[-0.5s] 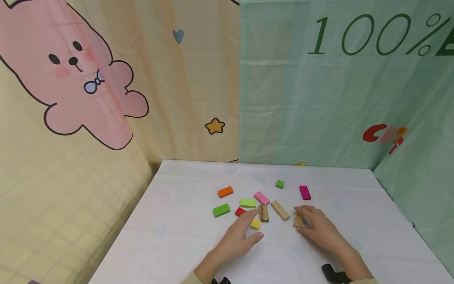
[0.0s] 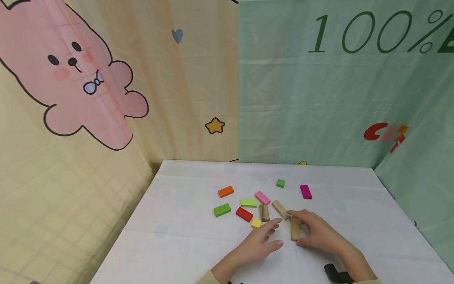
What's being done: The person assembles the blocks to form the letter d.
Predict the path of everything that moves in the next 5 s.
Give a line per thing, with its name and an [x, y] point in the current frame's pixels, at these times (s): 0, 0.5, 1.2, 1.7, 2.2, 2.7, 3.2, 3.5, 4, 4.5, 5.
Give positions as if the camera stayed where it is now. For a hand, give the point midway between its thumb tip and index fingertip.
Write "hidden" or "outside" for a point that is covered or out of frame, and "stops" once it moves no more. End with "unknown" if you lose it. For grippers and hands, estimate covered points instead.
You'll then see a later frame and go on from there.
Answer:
plain wooden block: [295, 228] [292, 233] [290, 235] [288, 236] stops
left hand: [281, 232] [280, 234] [284, 245] [284, 245] [286, 241] [287, 247] stops
right hand: [289, 229] [287, 233] [285, 234] [284, 234] [290, 223] [284, 205] [278, 206] stops

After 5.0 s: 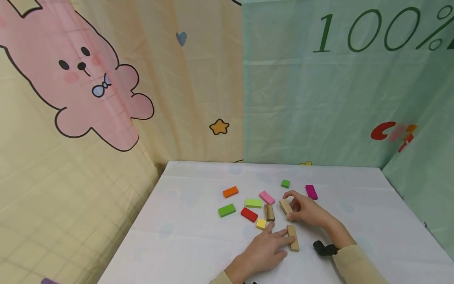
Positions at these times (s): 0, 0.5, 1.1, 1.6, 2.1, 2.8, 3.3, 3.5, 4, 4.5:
right hand: [284, 208] [285, 207] [287, 207] [286, 208] [285, 210] [285, 214] [284, 216] [284, 216] [285, 217] [293, 204]

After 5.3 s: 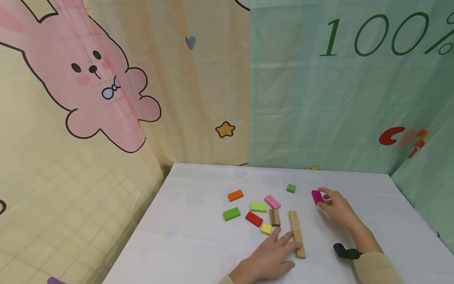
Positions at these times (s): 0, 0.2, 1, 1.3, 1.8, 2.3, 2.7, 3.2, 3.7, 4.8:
magenta block: [318, 197] [318, 198] [317, 197] [319, 197] [318, 197] [316, 198] [313, 196] [306, 196] [298, 196] [292, 201]
right hand: [318, 199] [317, 200] [316, 198] [317, 198] [317, 198] [316, 197] [313, 196] [306, 194] [298, 195] [290, 201]

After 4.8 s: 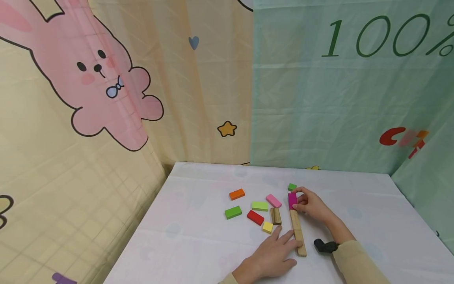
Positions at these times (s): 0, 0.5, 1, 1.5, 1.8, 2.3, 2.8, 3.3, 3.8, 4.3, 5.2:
right hand: [291, 200] [290, 202] [291, 204] [292, 206] [292, 205] [294, 202] [286, 202] [274, 211] [272, 216] stops

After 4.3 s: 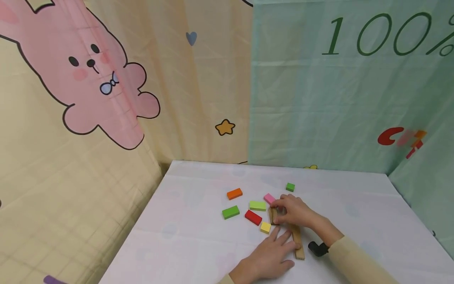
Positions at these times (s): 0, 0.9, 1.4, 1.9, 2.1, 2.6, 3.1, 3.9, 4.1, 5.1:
dark-streaked wooden block: [274, 216] [273, 216] [271, 214] [274, 207] [276, 203] [281, 197] [286, 192] stops
right hand: [270, 217] [270, 217] [268, 212] [271, 205] [274, 202] [279, 195] [284, 189] [289, 187] stops

